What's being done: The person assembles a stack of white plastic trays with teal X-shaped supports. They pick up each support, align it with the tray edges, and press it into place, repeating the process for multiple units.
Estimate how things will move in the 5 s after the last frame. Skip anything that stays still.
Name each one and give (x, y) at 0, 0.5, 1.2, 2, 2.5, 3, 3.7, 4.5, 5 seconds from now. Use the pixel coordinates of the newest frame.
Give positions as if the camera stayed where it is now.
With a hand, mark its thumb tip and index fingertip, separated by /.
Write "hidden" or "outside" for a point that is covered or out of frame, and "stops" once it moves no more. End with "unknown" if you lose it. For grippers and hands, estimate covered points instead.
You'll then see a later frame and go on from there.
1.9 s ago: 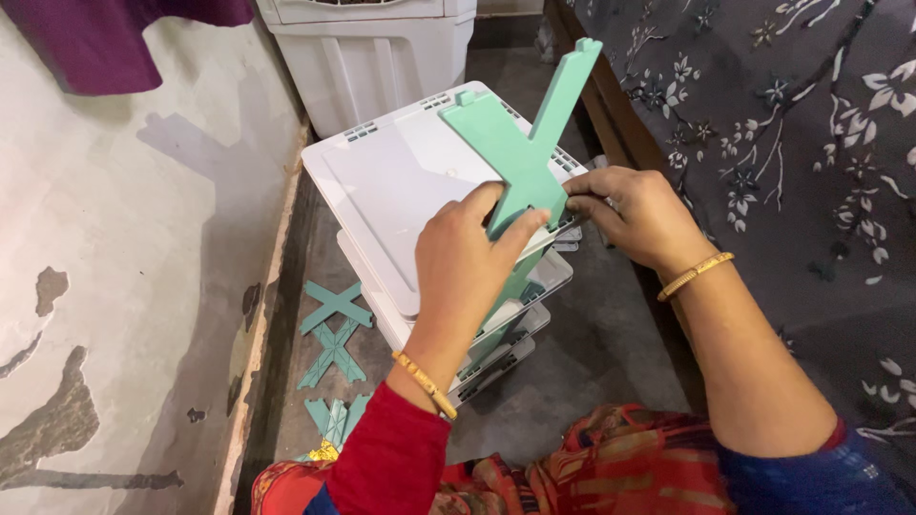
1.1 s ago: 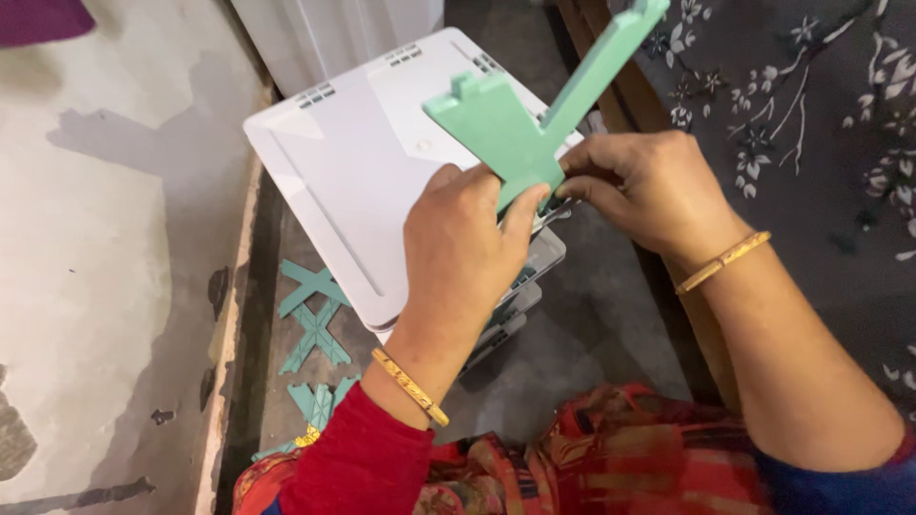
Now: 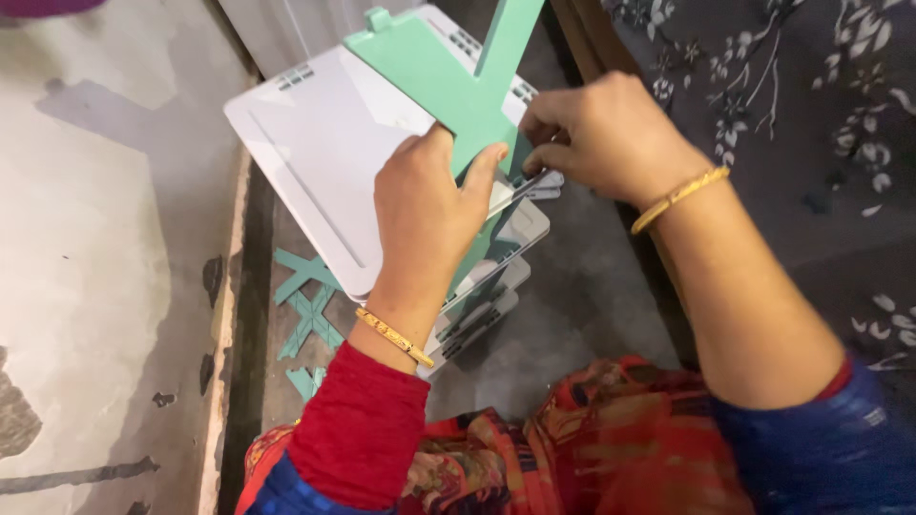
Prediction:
plain teal X-shaped support: (479, 117) (480, 101) (473, 96) (472, 90) (462, 67) (471, 80) (461, 90) (491, 103) (488, 80)
left hand: (507, 144)/(476, 125) (496, 146)/(475, 136) (490, 145)/(469, 122) (477, 136)/(458, 134) (423, 212)/(416, 207) (421, 209)/(412, 211) (409, 210)/(397, 211) (411, 241)/(407, 181) (420, 232)/(415, 174)
right hand: (533, 156)/(538, 128) (567, 130)/(598, 144) (490, 213)/(501, 93) (481, 203)/(513, 74) (448, 182)/(403, 156) (436, 182)/(406, 172) (419, 188)/(395, 175) (457, 254)/(476, 180) (454, 241)/(487, 113)

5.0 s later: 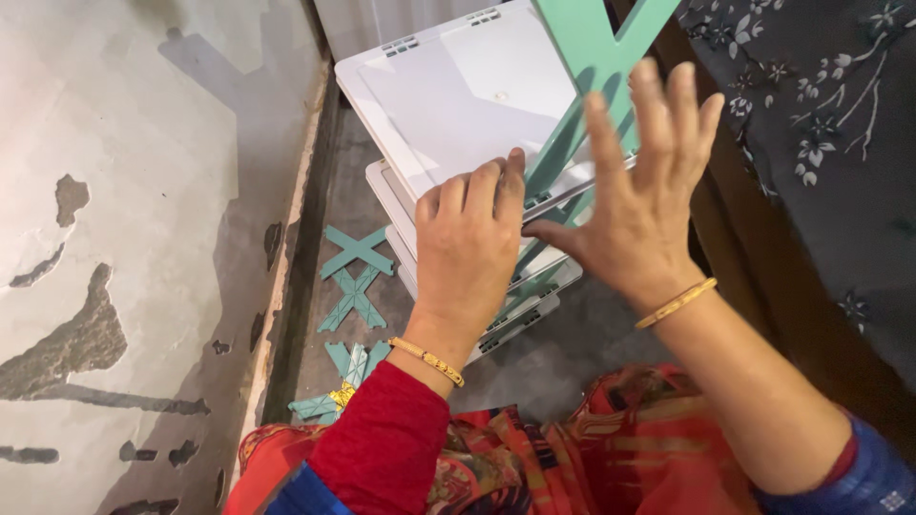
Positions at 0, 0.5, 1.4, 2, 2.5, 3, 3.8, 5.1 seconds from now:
plain teal X-shaped support: (601, 72) (577, 70) (608, 83) (601, 86) (611, 79) (660, 63) (626, 81) (633, 68)
stack of white plastic trays: (494, 129) (483, 129) (493, 127) (493, 131) (496, 126) (467, 140) (459, 159) (519, 150)
left hand: (506, 209)/(514, 153) (504, 213)/(519, 132) (504, 205)/(534, 150) (502, 203)/(543, 170) (541, 249)/(533, 157) (585, 249)/(578, 172) (652, 124)/(587, 112) (637, 58)/outside
right hand: (530, 225)/(603, 100) (515, 204)/(591, 36) (568, 96)/(607, 64) (565, 96)/(604, 68) (556, 101)/(646, 27) (579, 151)/(633, 53) (621, 200)/(578, 200) (561, 229)/(589, 166)

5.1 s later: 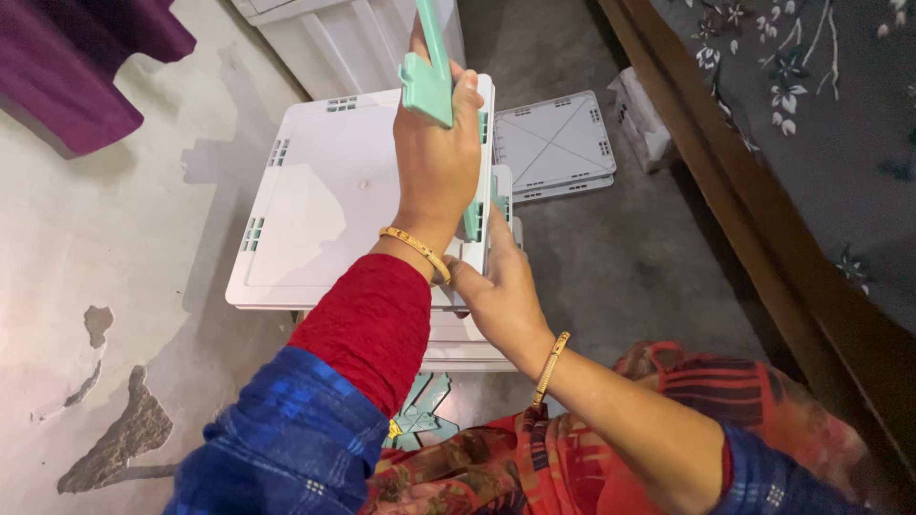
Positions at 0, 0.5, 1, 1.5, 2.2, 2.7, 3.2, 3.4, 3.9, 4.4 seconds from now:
plain teal X-shaped support: (441, 107) (500, 86) (437, 113) (441, 105) (455, 44) (371, 76) (298, 103) (298, 103) (442, 35) (469, 31)
stack of white plastic trays: (365, 207) (367, 201) (372, 204) (358, 207) (392, 206) (380, 238) (374, 221) (358, 218) (402, 205) (426, 211)
left hand: (469, 84)/(423, 14) (501, 79)/(463, 17) (446, 89)/(401, 30) (470, 113)/(398, 24) (304, 245)/(316, 240) (347, 286)/(358, 270) (345, 287)/(371, 280) (333, 274)/(356, 265) (335, 213)/(339, 214) (355, 270)/(358, 262)
right hand: (450, 259)/(469, 191) (433, 266)/(463, 202) (445, 260)/(465, 185) (452, 255)/(469, 192) (531, 151)/(521, 151) (491, 199)/(501, 160) (372, 372)/(343, 367) (395, 291)/(385, 273) (574, 118)/(605, 94) (546, 72)/(588, 23)

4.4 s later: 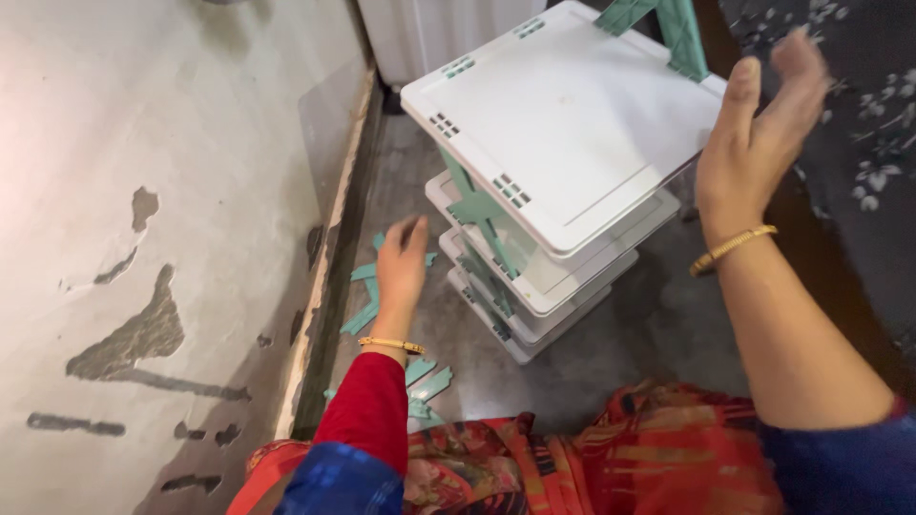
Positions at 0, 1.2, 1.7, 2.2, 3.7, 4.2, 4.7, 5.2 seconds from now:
plain teal X-shaped support: (667, 11) hidden hidden hidden outside outside outside outside
stack of white plastic trays: (565, 143) (565, 143) (565, 143) (565, 143) (580, 147) (543, 123) (518, 100) (518, 100)
teal X-shaped support with gold tape: (418, 389) (423, 381) (412, 287) (464, 282) (666, 47) (699, 15) (630, 47) (597, 49)
left hand: (424, 222)/(417, 217) (418, 373)/(422, 371) (396, 246)/(396, 243) (415, 171)/(400, 154) (446, 106)/(470, 105) (476, 166)/(482, 166) (468, 113)/(466, 87) (549, 141)/(551, 81)
right hand: (740, 70)/(785, 39) (494, 305)/(468, 292) (483, 317)/(468, 284) (453, 303)/(487, 197) (656, 114)/(658, 97) (676, 87)/(680, 64) (623, 109)/(618, 75) (596, 109)/(617, 60)

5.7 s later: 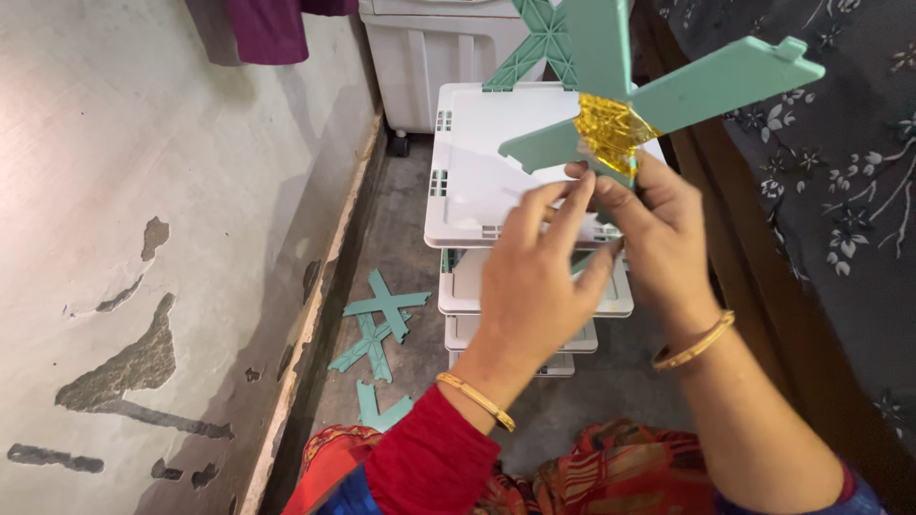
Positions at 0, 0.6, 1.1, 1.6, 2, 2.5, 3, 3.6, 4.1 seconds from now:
teal X-shaped support with gold tape: (611, 132) (608, 150) (598, 154) (593, 162) (595, 159) (602, 155) (609, 153) (609, 166) (587, 153)
left hand: (607, 245)/(584, 174) (535, 198)/(530, 172) (534, 205)/(527, 186) (531, 210)/(524, 194) (534, 211)/(523, 199) (582, 185)/(557, 154) (654, 154)/(602, 135) (644, 172)/(601, 148) (624, 159)/(579, 155)
right hand: (596, 183)/(586, 157) (607, 191)/(598, 166) (600, 197)/(599, 176) (599, 203)/(606, 177) (598, 202)/(603, 176) (605, 196)/(601, 187) (613, 197)/(606, 183) (618, 214)/(622, 222) (628, 205)/(631, 187)

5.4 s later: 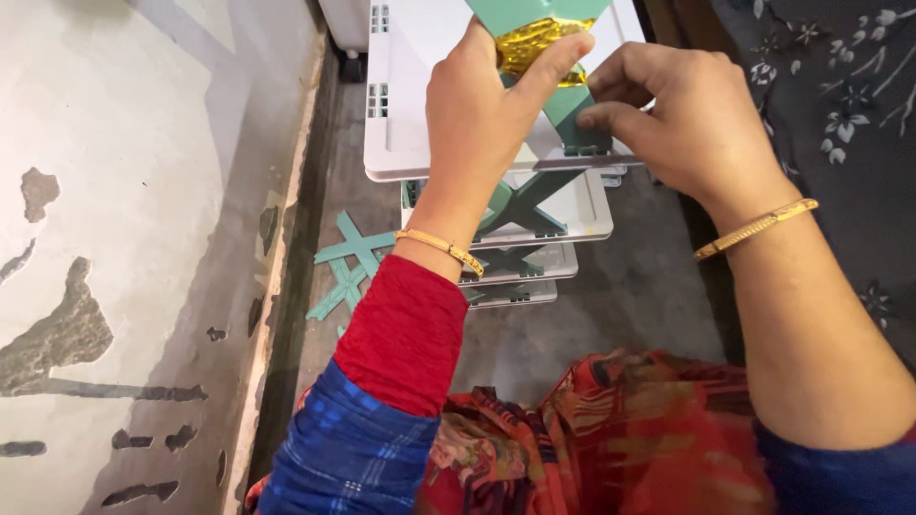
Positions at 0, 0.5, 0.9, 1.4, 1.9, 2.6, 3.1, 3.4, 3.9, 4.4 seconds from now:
teal X-shaped support with gold tape: (544, 47) (552, 39) (562, 34) (570, 48) (569, 44) (577, 60) (550, 38) (570, 22) (561, 54) (557, 58)
left hand: (589, 40)/(539, 21) (524, 85)/(508, 53) (480, 124)/(470, 118) (489, 123)/(479, 107) (487, 120)/(478, 102) (501, 111)/(491, 92) (475, 124)/(463, 104) (480, 117)/(471, 97) (482, 120)/(473, 105) (488, 110)/(478, 88)
right hand: (593, 114)/(605, 86) (548, 83)/(558, 77) (564, 75)/(558, 78) (569, 70)/(559, 73) (570, 75)/(564, 71) (555, 65)/(549, 70) (554, 80)/(553, 78) (558, 74)/(560, 74) (555, 73)/(557, 77) (564, 66)/(565, 75)

